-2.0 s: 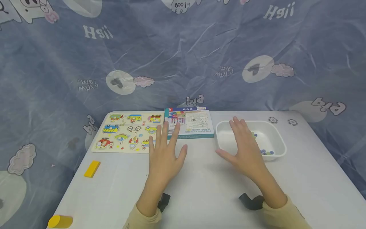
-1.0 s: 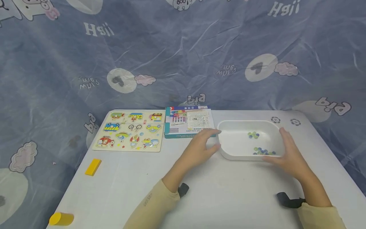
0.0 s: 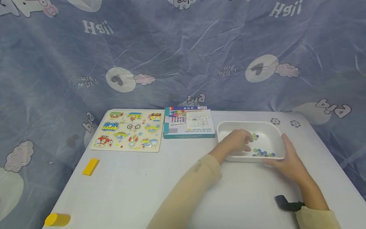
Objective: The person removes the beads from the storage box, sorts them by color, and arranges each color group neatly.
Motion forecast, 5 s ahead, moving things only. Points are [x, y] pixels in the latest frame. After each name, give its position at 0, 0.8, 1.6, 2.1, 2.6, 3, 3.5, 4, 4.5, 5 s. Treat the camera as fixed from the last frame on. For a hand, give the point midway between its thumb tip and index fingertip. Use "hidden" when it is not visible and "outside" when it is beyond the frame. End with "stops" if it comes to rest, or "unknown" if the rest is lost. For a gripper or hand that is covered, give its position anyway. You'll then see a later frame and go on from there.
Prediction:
blue glass bead: hidden hidden hidden hidden hidden [261, 145] [244, 135] [183, 138] [167, 150] [165, 153]
left hand: [257, 147] [256, 153] [259, 156] [261, 157] [263, 153] [267, 147] [249, 137] [189, 140] [171, 152] [170, 155]

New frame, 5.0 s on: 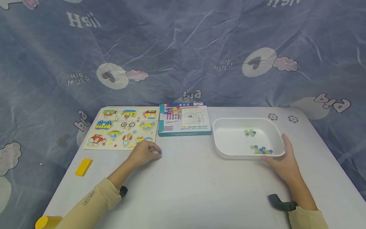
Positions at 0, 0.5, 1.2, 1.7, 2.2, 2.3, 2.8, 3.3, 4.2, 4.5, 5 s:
left hand: [165, 154] [164, 157] [165, 151] [203, 149] [244, 145] [249, 144] [263, 144] [261, 146] [259, 148] [259, 142] [260, 130]

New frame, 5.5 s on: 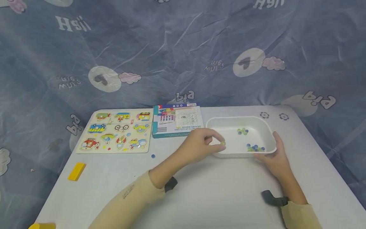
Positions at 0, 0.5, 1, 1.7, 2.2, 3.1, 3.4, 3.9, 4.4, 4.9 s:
green glass bead: [223, 144] [160, 165] [148, 173] stops
left hand: [228, 145] [166, 168] [153, 175] [153, 177] [153, 176] [230, 155] [244, 147] [252, 143] [253, 142] [253, 146]

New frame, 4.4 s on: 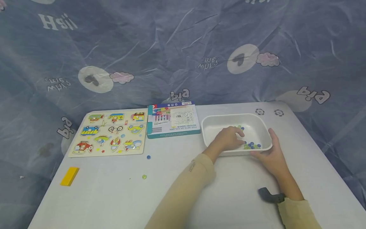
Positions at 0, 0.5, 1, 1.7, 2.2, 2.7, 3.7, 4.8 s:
blue glass bead: hidden hidden hidden hidden [242, 143] [241, 141] [227, 134] [155, 152]
left hand: [249, 140] [249, 144] [249, 143] [249, 146] [248, 143] [248, 140] [231, 134] [160, 154]

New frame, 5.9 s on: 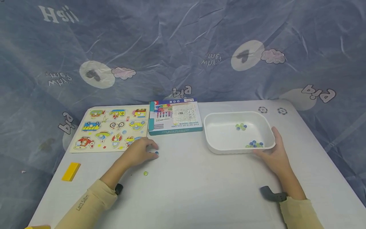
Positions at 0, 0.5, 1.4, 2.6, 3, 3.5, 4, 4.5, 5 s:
blue glass bead: hidden hidden hidden hidden hidden hidden [255, 133] [254, 118] [184, 125]
left hand: [162, 153] [200, 144] [258, 137] [257, 144] [257, 144] [256, 145] [261, 133] [258, 119] [189, 126]

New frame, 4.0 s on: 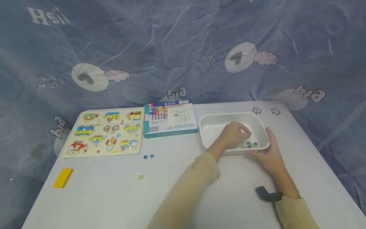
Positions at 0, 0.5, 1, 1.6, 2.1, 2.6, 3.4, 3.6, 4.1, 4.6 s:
blue glass bead: [250, 133] [248, 119] [179, 127] [159, 148] [158, 153] stops
left hand: [255, 134] [252, 119] [184, 128] [162, 149] [163, 154] [163, 156] [194, 142] [213, 140] [227, 139] [244, 138]

